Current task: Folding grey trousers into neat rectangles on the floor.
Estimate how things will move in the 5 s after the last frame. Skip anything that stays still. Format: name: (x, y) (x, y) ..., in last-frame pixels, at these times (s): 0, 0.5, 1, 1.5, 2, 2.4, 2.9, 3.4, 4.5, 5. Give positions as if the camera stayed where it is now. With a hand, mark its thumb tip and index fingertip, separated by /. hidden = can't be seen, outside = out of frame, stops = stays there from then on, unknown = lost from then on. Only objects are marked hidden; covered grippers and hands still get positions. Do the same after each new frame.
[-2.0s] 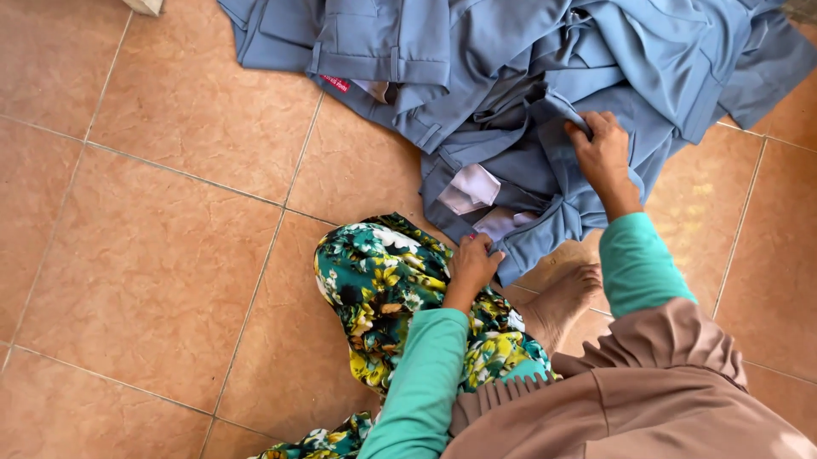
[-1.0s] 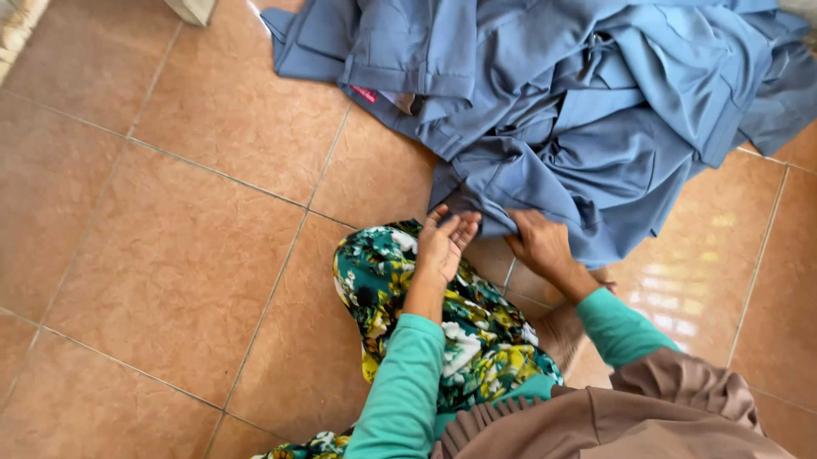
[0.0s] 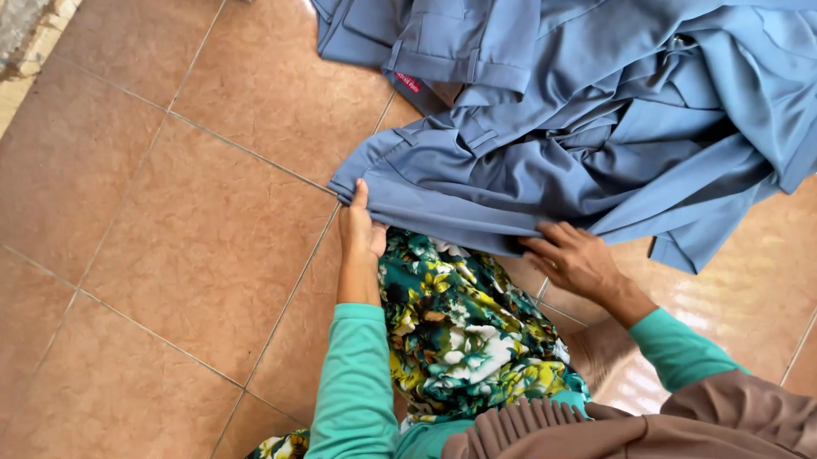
grey trousers: (523, 204) (430, 152) (367, 190) (297, 285) (280, 315) (247, 334) (281, 309) (238, 320) (195, 373) (186, 392)
left hand: (360, 177)/(362, 181) (245, 170)/(249, 167) (218, 354)/(241, 365) outside (147, 435)/(185, 430) outside (183, 443)/outside outside outside (200, 417)/(249, 380)
right hand: (526, 256)/(526, 246) (439, 178)/(441, 168) (317, 254)/(315, 246) (279, 390)/(290, 392) (331, 361)/(318, 362) (327, 362)/(317, 363) (314, 373)/(318, 375) (257, 383)/(259, 383) (257, 345)/(269, 346) (268, 363)/(281, 364)

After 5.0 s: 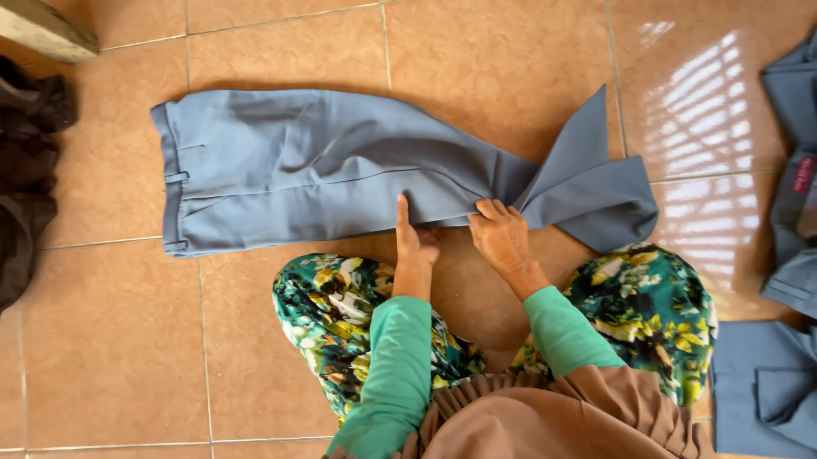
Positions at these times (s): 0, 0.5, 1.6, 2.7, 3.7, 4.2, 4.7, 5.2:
grey trousers: (402, 166) (373, 172) (380, 173) (399, 172) (505, 178) (414, 180) stops
left hand: (397, 193)/(422, 207) (302, 173)/(311, 183) (294, 216)/(291, 228) (435, 188)/(423, 162) (569, 184)/(568, 171) (384, 187)/(394, 191) (402, 214)/(388, 195) (487, 196)/(488, 170)
right hand: (477, 219)/(482, 230) (525, 215)/(537, 213) (578, 210)/(559, 215) (564, 194)/(596, 173) (715, 161)/(726, 103) (529, 185)/(533, 153) (557, 203)/(579, 173) (490, 186)/(492, 162)

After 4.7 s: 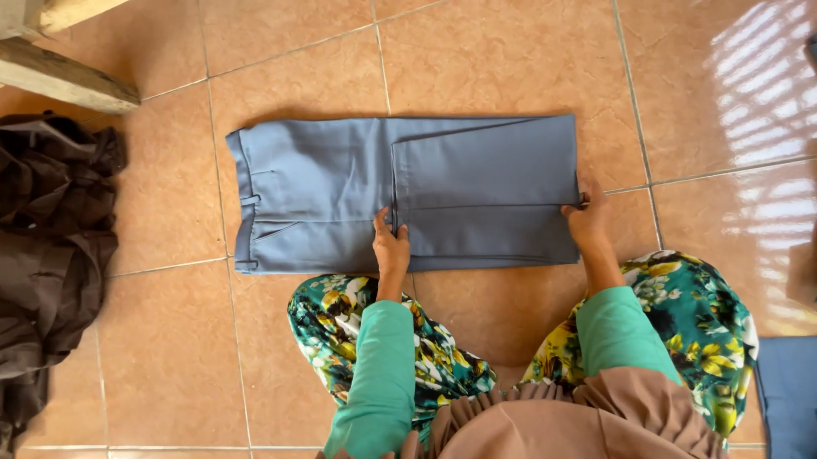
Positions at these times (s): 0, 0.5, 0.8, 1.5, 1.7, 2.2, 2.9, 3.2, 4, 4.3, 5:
grey trousers: (408, 194) (407, 196) (401, 195) (402, 194) (400, 196) (407, 196) (464, 195) (450, 197) (480, 190) (471, 197) (471, 189)
left hand: (403, 227)/(389, 209) (484, 205)/(483, 179) (420, 173)/(408, 151) (430, 161)/(417, 135) (444, 200)/(427, 172) (449, 237)/(428, 216) (386, 206)/(418, 199) (394, 223)/(387, 217) (413, 246)/(403, 247) (412, 245)/(383, 221) (435, 222)/(416, 199)
right hand: (563, 206)/(586, 172) (485, 195)/(485, 171) (554, 167)/(575, 144) (589, 150)/(599, 128) (580, 216)/(590, 196) (586, 212)/(591, 170) (420, 228)/(426, 178) (494, 228)/(499, 202) (551, 219)/(557, 187) (519, 226)/(526, 195) (454, 222)/(453, 192)

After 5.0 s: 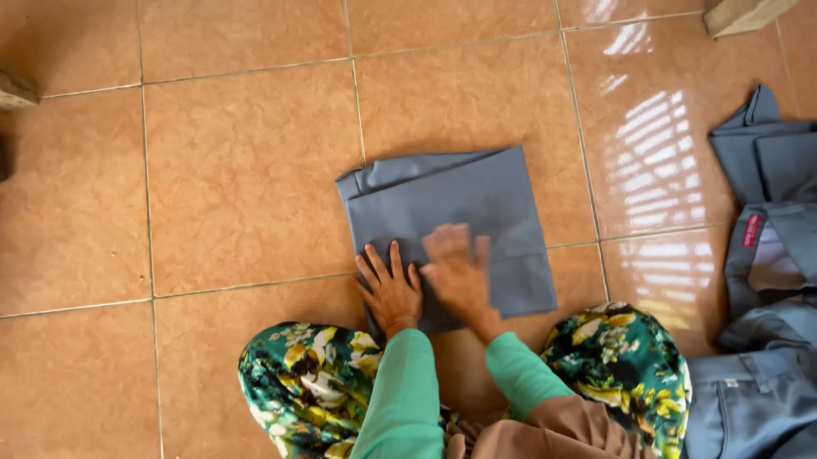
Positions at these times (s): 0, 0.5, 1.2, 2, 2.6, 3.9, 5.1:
left hand: (411, 267)/(393, 243) (409, 265)/(394, 238) (406, 264)/(390, 238) (407, 268)/(390, 245) (395, 287)/(356, 277) (469, 315)/(462, 336) (406, 257)/(389, 234)
right hand: (432, 267)/(432, 238) (489, 179)/(499, 150) (471, 213)/(481, 183) (522, 284)/(540, 259) (485, 325)/(509, 277) (488, 307)/(493, 286) (492, 272)/(507, 245)

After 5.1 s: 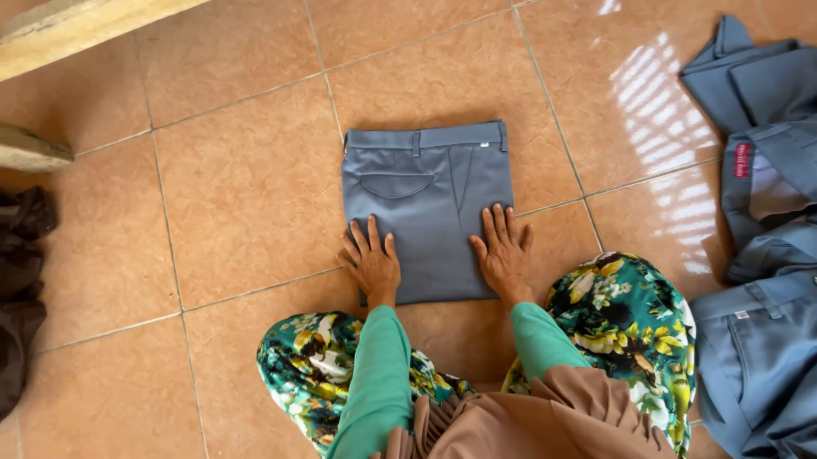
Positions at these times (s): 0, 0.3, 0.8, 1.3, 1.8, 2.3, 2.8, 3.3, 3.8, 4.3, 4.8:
grey trousers: (430, 212) (431, 213) (421, 229) (313, 244) (182, 392) (217, 390) (207, 400) stops
left hand: (390, 237)/(371, 218) (418, 270)/(412, 267) (419, 289)/(408, 295) (234, 298)/(245, 282) outside outside (201, 372)/(172, 368) (256, 281)/(223, 271) (348, 240)/(326, 222) (530, 217)/(513, 191) (734, 307)/(730, 268)
right hand: (473, 239)/(485, 212) (494, 246)/(505, 218) (477, 257)/(481, 246) (390, 164)/(393, 153) (212, 316)/(222, 284) (262, 319)/(258, 293) (222, 364)/(198, 340) (275, 282)/(265, 245) (388, 236)/(394, 201) (551, 224)/(574, 195) (718, 299)/(766, 277)

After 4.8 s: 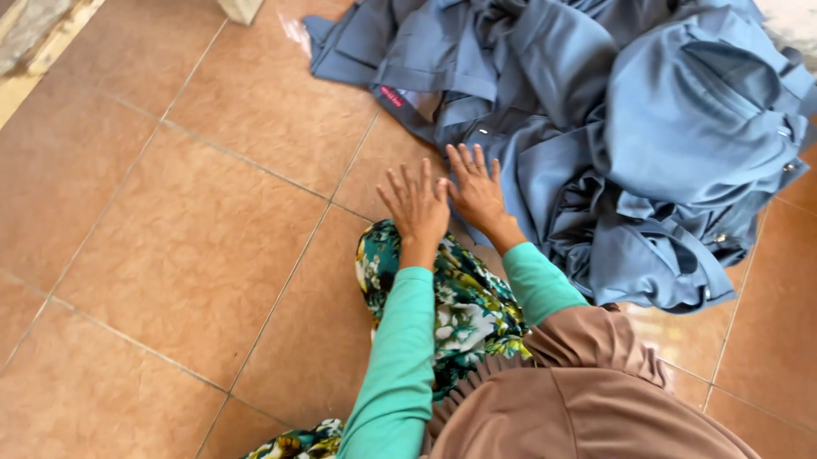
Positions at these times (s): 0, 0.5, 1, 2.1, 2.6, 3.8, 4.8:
grey trousers: (543, 191) (518, 186) (511, 179) (478, 186) (419, 78) (231, 292) (191, 318)
left hand: (442, 184)/(422, 162) (463, 188)/(472, 159) (456, 180)/(460, 154) (355, 133)/(353, 122) (241, 103)/(239, 102) outside (93, 454)/(78, 450)
right hand: (441, 184)/(448, 148) (549, 86)/(546, 77) (537, 71)/(525, 73) (520, 164)/(521, 160) (472, 66)/(471, 58) (159, 385)/(155, 382) (224, 211)/(225, 213)

